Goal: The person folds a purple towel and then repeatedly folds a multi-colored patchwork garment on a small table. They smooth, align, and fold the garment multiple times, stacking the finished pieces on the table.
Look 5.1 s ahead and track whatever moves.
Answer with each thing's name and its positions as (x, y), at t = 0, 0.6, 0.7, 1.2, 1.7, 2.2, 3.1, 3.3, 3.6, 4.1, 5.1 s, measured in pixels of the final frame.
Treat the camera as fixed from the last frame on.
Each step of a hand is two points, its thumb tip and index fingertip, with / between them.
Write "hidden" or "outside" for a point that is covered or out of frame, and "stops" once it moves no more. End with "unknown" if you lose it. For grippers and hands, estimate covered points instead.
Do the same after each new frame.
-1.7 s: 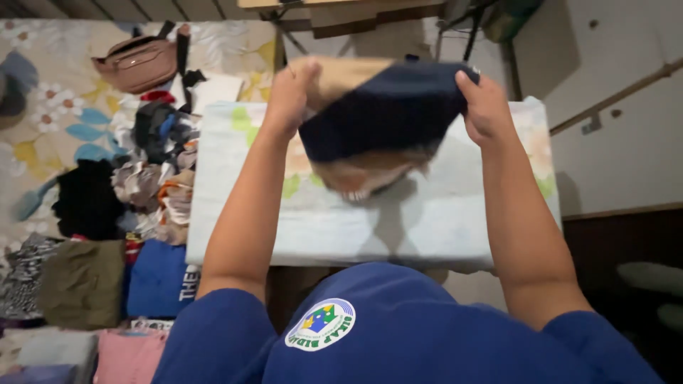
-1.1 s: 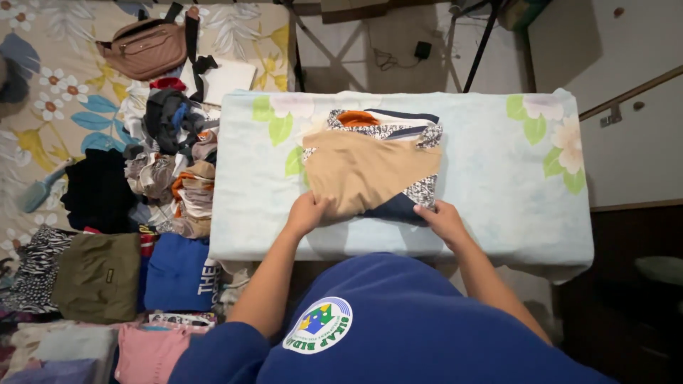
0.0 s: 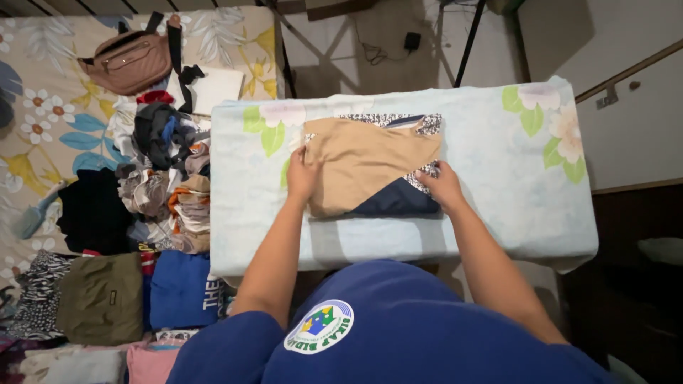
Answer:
tan and navy patchwork cloth: (372, 166) (373, 169) (373, 169) (399, 166) (405, 170) (407, 166) (340, 212) (305, 230) (249, 283) (130, 324) (119, 197)
left hand: (320, 159)/(303, 149) (329, 183)/(307, 165) (331, 178)/(316, 166) (425, 173)/(412, 124) (412, 180)/(428, 160) (365, 142)/(361, 138) (341, 251)/(338, 230) (290, 264)/(293, 248) (218, 304)/(226, 289) (115, 352)/(125, 333) (101, 221)/(109, 212)
right hand: (417, 174)/(426, 164) (418, 195)/(434, 174) (415, 196)/(438, 172) (382, 233)/(388, 206) (382, 237)/(388, 198) (410, 229)/(423, 204) (346, 179)/(331, 195) (311, 194)/(300, 209) (251, 234)/(246, 259) (164, 302)/(162, 300) (123, 171)/(124, 168)

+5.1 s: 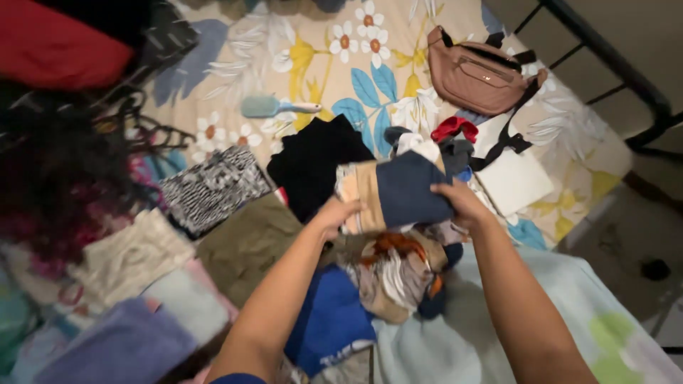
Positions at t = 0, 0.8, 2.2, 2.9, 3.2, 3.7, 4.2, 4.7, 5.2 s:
tan and navy patchwork cloth: (393, 193) (389, 83) stops
patchwork cloth with orange, navy and speckled diamonds: (388, 198) (388, 198) (412, 314) outside outside outside outside outside outside
left hand: (363, 201)/(365, 187) (354, 142)/(350, 134) (433, 358)/(449, 367) outside outside outside outside outside outside
right hand: (434, 188)/(430, 180) (416, 141)/(420, 133) (446, 241)/(421, 239) outside outside outside outside outside outside

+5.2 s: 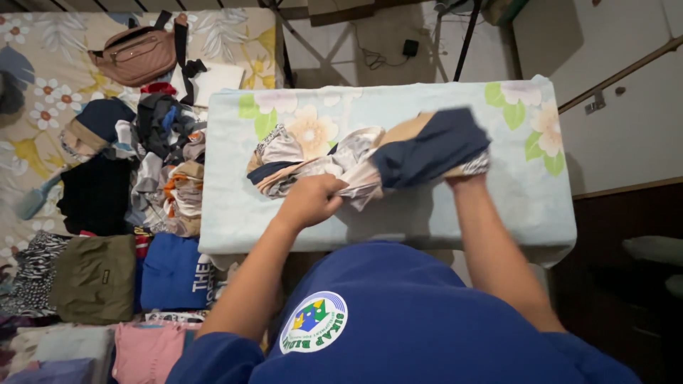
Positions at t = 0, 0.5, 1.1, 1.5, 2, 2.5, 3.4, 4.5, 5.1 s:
patchwork cloth with orange, navy and speckled diamonds: (368, 160) (397, 187) (406, 198) (402, 211) (423, 192) (427, 192) (449, 179) (454, 185) (413, 177)
left hand: (339, 196)/(345, 186) (354, 231)/(333, 229) (337, 174)/(330, 167) (462, 148)/(479, 135) (478, 85)/(480, 89) (439, 121)/(433, 124) (537, 81)/(539, 76) (406, 139)/(414, 122) (369, 100)/(370, 89)
right hand: (475, 163)/(455, 153) (503, 200)/(468, 191) (482, 226)/(472, 229) (508, 196)/(517, 188) (581, 186)/(578, 191) (591, 177)/(587, 175) (552, 224)/(547, 217) (489, 244)/(497, 236) (393, 243)/(387, 226)

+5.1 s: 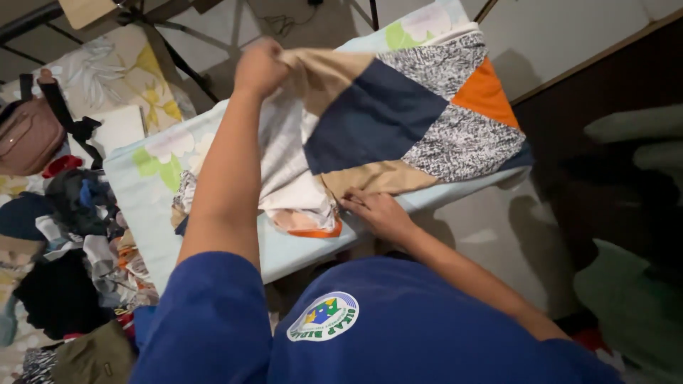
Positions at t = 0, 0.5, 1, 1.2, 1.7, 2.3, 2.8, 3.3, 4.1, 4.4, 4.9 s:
patchwork cloth with orange, navy and speckled diamonds: (357, 139) (350, 147) (355, 152) (354, 151) (363, 136) (364, 152) (385, 145) (406, 111) (377, 133) (376, 111) (355, 114)
left hand: (284, 71)/(281, 59) (288, 105)/(282, 94) (297, 105)/(300, 84) (285, 86)/(292, 82) (264, 77)/(268, 75) (446, 57)/(446, 59) (466, 23)/(457, 25) (478, 34)/(476, 24) (483, 168)/(483, 163) (352, 189)/(337, 181) (317, 173)/(326, 187)
right hand: (358, 215)/(346, 200) (347, 220)/(341, 214) (353, 233)/(351, 225) (363, 241)/(357, 230) (349, 235)/(344, 229) (505, 74)/(501, 67) (512, 30)/(511, 26) (517, 85)/(513, 87) (551, 130)/(557, 128) (396, 192)/(394, 168) (357, 195)/(354, 186)

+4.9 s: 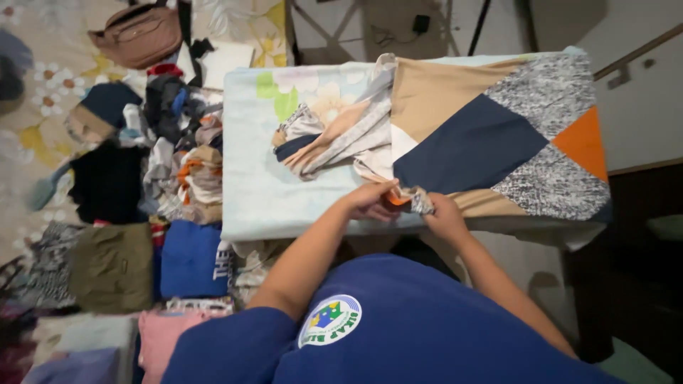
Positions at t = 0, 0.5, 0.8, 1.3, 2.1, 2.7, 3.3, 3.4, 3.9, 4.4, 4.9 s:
patchwork cloth with orange, navy and speckled diamonds: (448, 139) (441, 148) (431, 154) (403, 162) (373, 159) (355, 161) (441, 126) (446, 131) (469, 138) (462, 133) (460, 138)
left hand: (389, 180)/(391, 196) (308, 150)/(317, 141) (252, 122)/(244, 108) (231, 190)/(191, 184) (213, 226)/(203, 220) (237, 233)/(232, 229) (463, 201)/(463, 158) (502, 195)/(498, 153) (565, 182)/(552, 146) (498, 174)/(496, 156) (484, 199)/(481, 192)
right hand: (423, 212)/(422, 203) (412, 221)/(410, 212) (417, 225)/(414, 218) (414, 233)/(410, 224) (268, 148)/(271, 160) (238, 86)/(224, 94) (509, 3)/(463, 20) (543, 4)/(503, 17) (561, 39)/(548, 45) (530, 118)/(544, 114) (551, 115)/(552, 119)

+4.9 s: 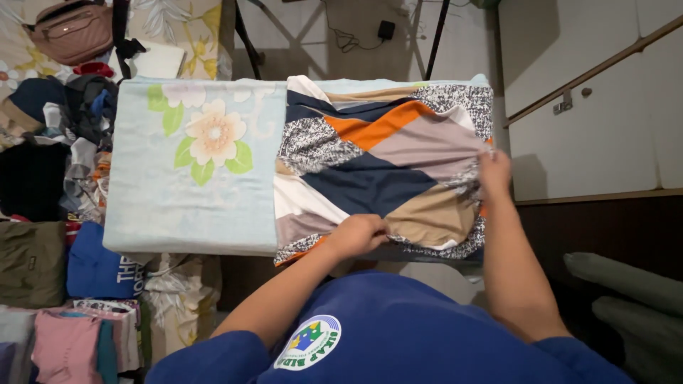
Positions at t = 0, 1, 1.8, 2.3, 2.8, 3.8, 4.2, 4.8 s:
patchwork cloth with orange, navy and speckled diamonds: (382, 171) (394, 176) (417, 166) (411, 174) (388, 183) (388, 170) (392, 165) (450, 180)
left hand: (386, 240)/(386, 233) (444, 108)/(446, 101) (397, 140)/(394, 116) (330, 123)/(313, 113) (316, 88)/(312, 87) (326, 91)/(325, 90) (337, 77)/(338, 76) (487, 83)/(481, 84)
right hand: (480, 152)/(483, 156) (478, 247)/(474, 238) (505, 231)/(499, 233) (354, 250)/(355, 229) (317, 279)/(319, 271) (350, 243)/(342, 241) (376, 233)/(369, 222) (485, 272)/(471, 256)

